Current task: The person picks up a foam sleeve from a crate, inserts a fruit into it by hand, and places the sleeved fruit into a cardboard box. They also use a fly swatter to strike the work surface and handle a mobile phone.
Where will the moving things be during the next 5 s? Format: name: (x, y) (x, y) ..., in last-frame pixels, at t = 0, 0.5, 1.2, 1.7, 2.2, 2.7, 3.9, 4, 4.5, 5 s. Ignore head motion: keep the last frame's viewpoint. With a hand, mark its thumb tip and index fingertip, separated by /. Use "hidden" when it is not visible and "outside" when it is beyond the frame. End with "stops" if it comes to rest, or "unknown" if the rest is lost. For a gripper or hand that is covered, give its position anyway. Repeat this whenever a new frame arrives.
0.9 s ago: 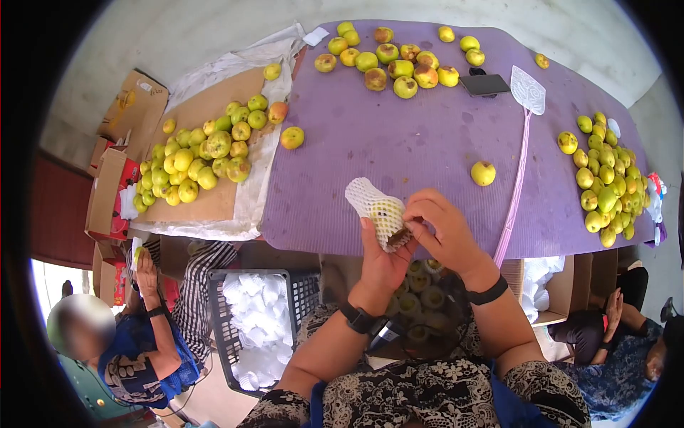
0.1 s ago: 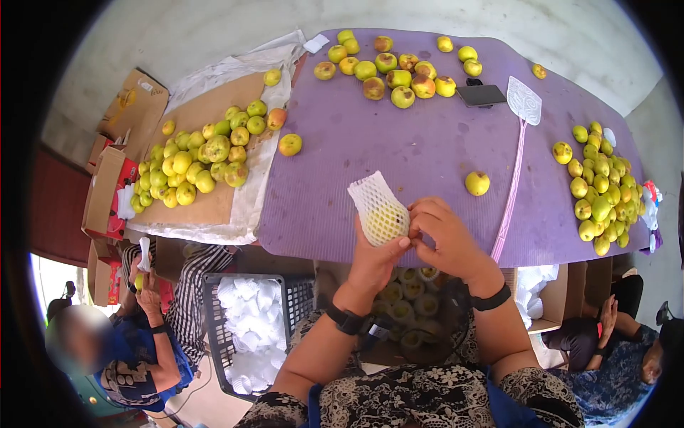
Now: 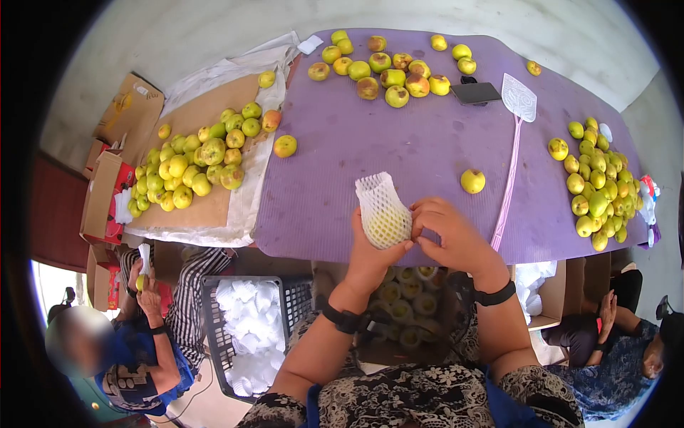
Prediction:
yellow-green apple: (387, 226) (407, 241) (410, 243) (399, 232) (384, 223) (396, 235) hidden hidden hidden hidden
white foam net sleeve: (383, 213) (414, 234) (398, 242) (393, 236) (381, 230) (387, 239) hidden hidden hidden hidden
left hand: (408, 241)/(381, 206) (413, 251)/(400, 217) (421, 258)/(397, 217) (411, 251)/(376, 218) (402, 242)/(362, 212) (401, 257)/(376, 216) (285, 254)/(288, 236) (295, 259)/(296, 239) (327, 282)/(327, 258) (231, 302)/(228, 285)
right hand: (422, 237)/(422, 230) (442, 226)/(433, 218) (413, 264)/(408, 222) (413, 253)/(410, 212) (407, 241)/(412, 231) (405, 258)/(390, 216) (386, 257)/(393, 234) (372, 255)/(376, 235) (375, 301)/(372, 293) (521, 371)/(518, 345)

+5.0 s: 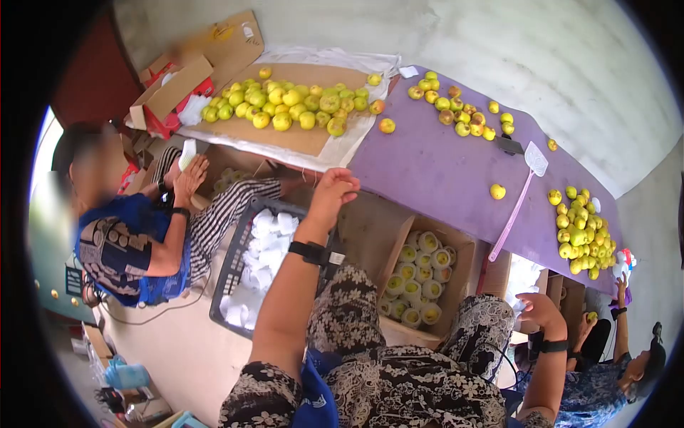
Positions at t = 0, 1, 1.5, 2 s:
white foam net sleeve: hidden (273, 286) (430, 316) (485, 346)
left hand: (349, 182)/(349, 172) (276, 289)/(271, 285) (414, 317)/(408, 295) (487, 356)/(504, 318)
right hand: (522, 319)/(520, 297) (508, 316)/(510, 291) (442, 339)/(451, 310) (493, 340)/(494, 330)

